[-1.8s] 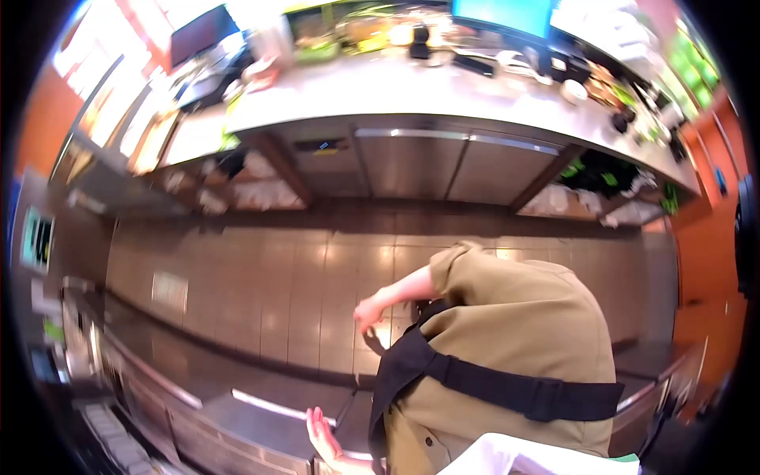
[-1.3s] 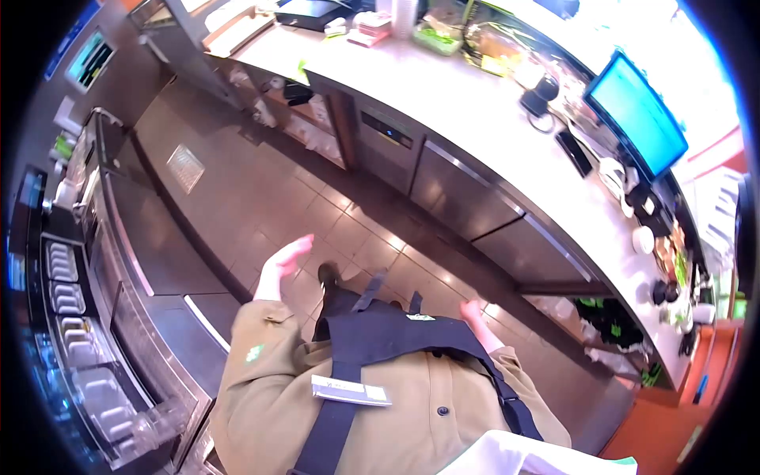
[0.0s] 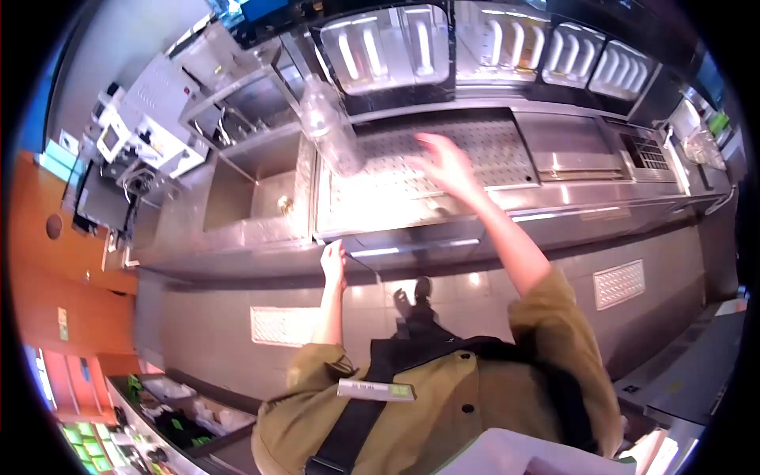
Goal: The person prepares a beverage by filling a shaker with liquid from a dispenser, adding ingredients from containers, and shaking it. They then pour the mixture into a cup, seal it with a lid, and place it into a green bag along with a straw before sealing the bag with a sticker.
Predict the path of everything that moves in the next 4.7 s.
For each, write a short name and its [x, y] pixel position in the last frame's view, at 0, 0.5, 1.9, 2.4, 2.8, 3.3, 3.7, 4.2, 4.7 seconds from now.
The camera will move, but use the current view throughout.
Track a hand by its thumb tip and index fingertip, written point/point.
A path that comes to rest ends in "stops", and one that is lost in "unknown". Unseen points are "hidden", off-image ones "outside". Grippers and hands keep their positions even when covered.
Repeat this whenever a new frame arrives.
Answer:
clear shaker body: [340, 146] [335, 168] [680, 124] [689, 115] [692, 115] [692, 117] [691, 118] [691, 119] [687, 123]
clear domed shaker lid: [318, 115] [418, 128] hidden hidden hidden hidden hidden hidden hidden
left hand: [338, 242]/[342, 243] [309, 162]/[324, 165] [688, 111]/[671, 86] [690, 109]/[682, 87] [691, 109]/[684, 89] [691, 110]/[684, 92] [689, 108]/[683, 91] [689, 110]/[681, 92] [678, 121]/[666, 98]
right hand: [417, 164]/[429, 139] [406, 121]/[420, 117] unknown

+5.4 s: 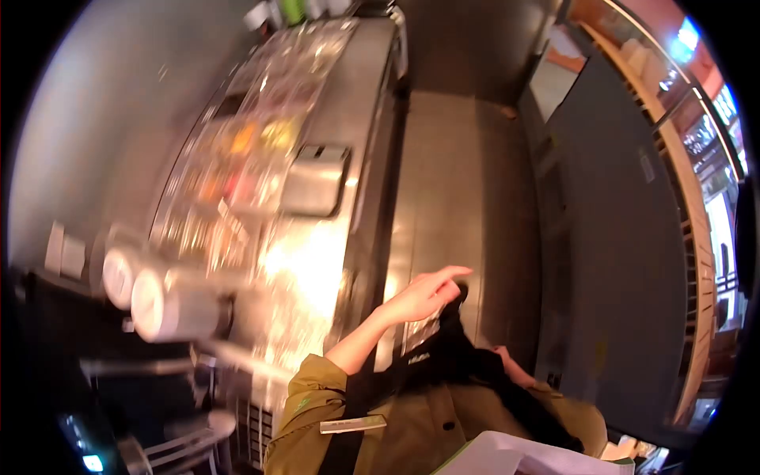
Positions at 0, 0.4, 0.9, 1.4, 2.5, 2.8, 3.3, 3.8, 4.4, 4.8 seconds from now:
clear plastic cup: hidden hidden hidden hidden outside outside [299, 65] [270, 113] [262, 110] [243, 97]
white and green label sticker: hidden hidden hidden [390, 14] outside outside [310, 61] [283, 105] [273, 101] [259, 90]
clear container lid: hidden [258, 104] [258, 104] [258, 104] [258, 104] [258, 104] [258, 104] [233, 102] [210, 107] [210, 107]
left hand: [447, 288]/[461, 274] [492, 171]/[484, 164] outside outside outside outside [294, 61]/[285, 80] [266, 107]/[258, 133] [255, 102]/[251, 132] [246, 87]/[229, 115]
right hand: [486, 353]/[486, 355] [517, 228]/[517, 232] [445, 57]/[446, 59] [394, 15]/[393, 12] outside outside [289, 59]/[280, 69] [230, 89]/[228, 91] [247, 82]/[245, 80] [260, 73]/[256, 74]

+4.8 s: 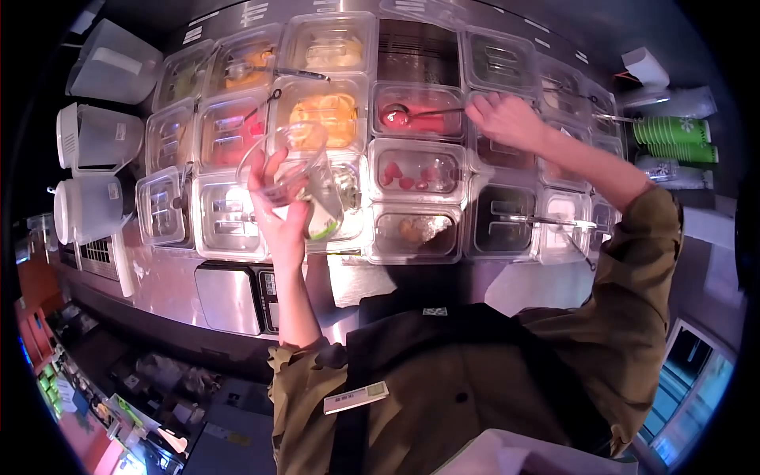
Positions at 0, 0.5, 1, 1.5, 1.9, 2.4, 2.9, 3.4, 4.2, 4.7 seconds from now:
clear plastic cup: [297, 180] [309, 146] [340, 129] [422, 95] [399, 104] [158, 223] [161, 369] [213, 436] [126, 412] [68, 334]
white and green label sticker: [318, 221] hidden hidden hidden [413, 137] [179, 228] [173, 360] [219, 428] [129, 409] [71, 331]
clear container lid: [423, 11] [423, 11] [423, 11] [423, 11] [423, 11] [423, 11] [417, 16] [416, 136] hidden hidden
long metal ladle: [439, 112] [456, 118] [468, 127] [498, 117] [495, 98] [453, 121] [444, 121] hidden hidden hidden
sliding steel ice bin lid: hidden hidden hidden hidden hidden hidden hidden hidden [67, 375] [48, 284]
left hand: [305, 193]/[260, 152] [329, 171]/[273, 127] [365, 158]/[342, 100] [436, 129]/[387, 68] [419, 121]/[357, 71] [159, 236]/[119, 235] [159, 371]/[163, 373] [213, 438]/[211, 441] [124, 419]/[126, 414] [68, 336]/[71, 342]
right hand: [487, 118]/[484, 109] [491, 131]/[494, 131] [514, 145]/[511, 137] [581, 167]/[578, 147] [580, 175]/[571, 159] [488, 119]/[491, 113] [443, 43]/[437, 29] [412, 144]/[408, 121] [122, 344]/[119, 333] [76, 260]/[73, 255]

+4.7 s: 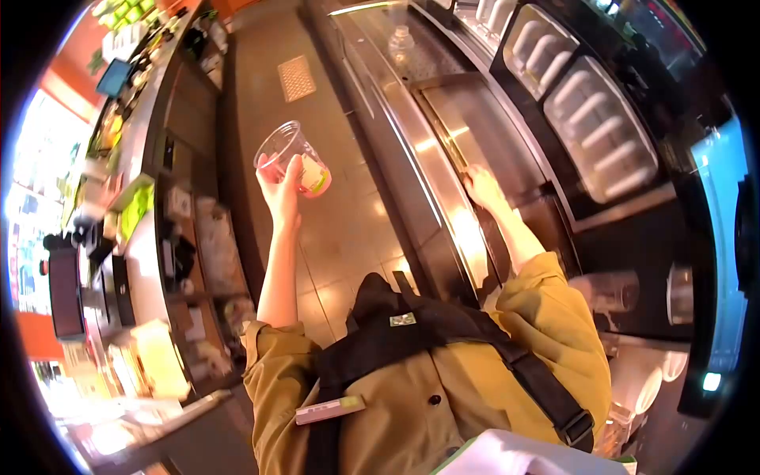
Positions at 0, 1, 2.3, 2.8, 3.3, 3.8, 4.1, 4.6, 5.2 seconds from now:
clear shaker body: [606, 291] hidden hidden [610, 297] [599, 295] [605, 297] [605, 291] [538, 101] [395, 22]
clear plastic cup: [296, 162] [380, 16] stops
sliding steel ice bin lid: [489, 148] [517, 209] stops
metal ice scoop: hidden hidden [503, 127] [589, 320] [630, 352] [650, 345] [623, 373] [557, 212] [463, 175]
left hand: [294, 166]/[267, 161] [365, 26]/[341, 14] [397, 37]/[399, 32] [622, 275]/[641, 267] [614, 304]/[649, 305] [616, 311]/[659, 289] [619, 306]/[656, 278] [553, 91]/[563, 44] [405, 15]/outside
right hand: [466, 186]/[468, 172] [442, 132]/[452, 131] [515, 146]/[511, 150] [597, 349]/[587, 352] [635, 378]/[630, 376] [658, 359]/[653, 368] [628, 397]/[619, 405] [553, 215]/[569, 231] [476, 173]/[480, 177]

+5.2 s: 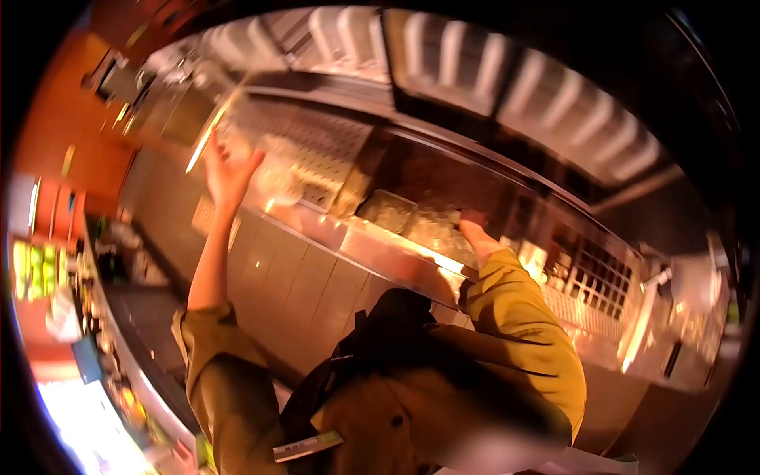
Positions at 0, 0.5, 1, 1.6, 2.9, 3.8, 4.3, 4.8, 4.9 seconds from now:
clear shaker body: [259, 164] [273, 139] [271, 146] [270, 148] [228, 160] [218, 129] [209, 137] [238, 148] [240, 159]
clear domed shaker lid: hidden hidden hidden hidden [250, 140] [239, 113] [246, 108] [243, 131] [250, 161]
sliding steel ice bin lid: hidden hidden [509, 239] hidden [436, 169] [436, 192] stops
metal ice scoop: [449, 226] [437, 240] [403, 167] [276, 81] hidden hidden hidden hidden hidden
left hand: [261, 153]/[215, 127] [279, 128]/[232, 100] [277, 136]/[238, 96] [276, 136]/[231, 99] [229, 152]/[187, 148] [232, 146]/[207, 109] [237, 128]/[201, 98] [251, 157]/[279, 151] [251, 157]/[278, 148]
right hand: [459, 215]/[465, 213] [453, 233]/[458, 235] [434, 157]/[441, 164] [280, 55]/[293, 47] [391, 182]/[402, 176] [207, 124]/[209, 99] [209, 121]/[213, 94] [194, 123]/[224, 118] [198, 175]/[225, 141]

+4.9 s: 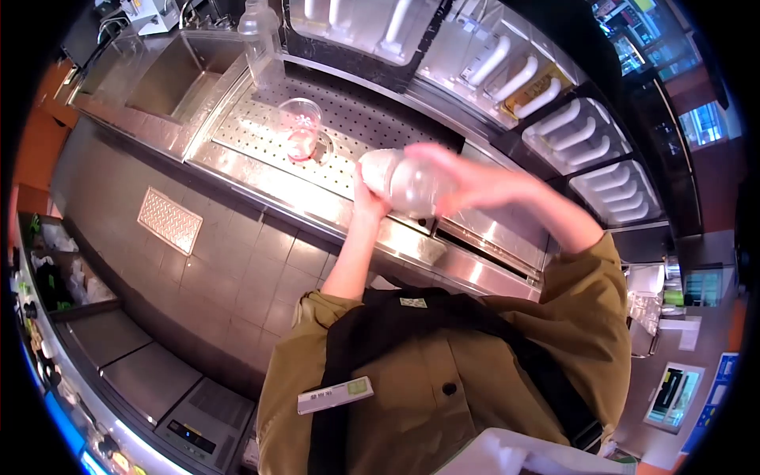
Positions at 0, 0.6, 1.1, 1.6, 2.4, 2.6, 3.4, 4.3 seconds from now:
clear shaker body: [385, 175] outside hidden hidden [128, 463] outside outside outside
clear domed shaker lid: [422, 186] [388, 464] outside outside [201, 461] outside outside [336, 461]
left hand: [354, 164]/[387, 159] outside/[118, 439] unknown
right hand: [439, 215]/[410, 155] [382, 458]/[361, 472] unknown

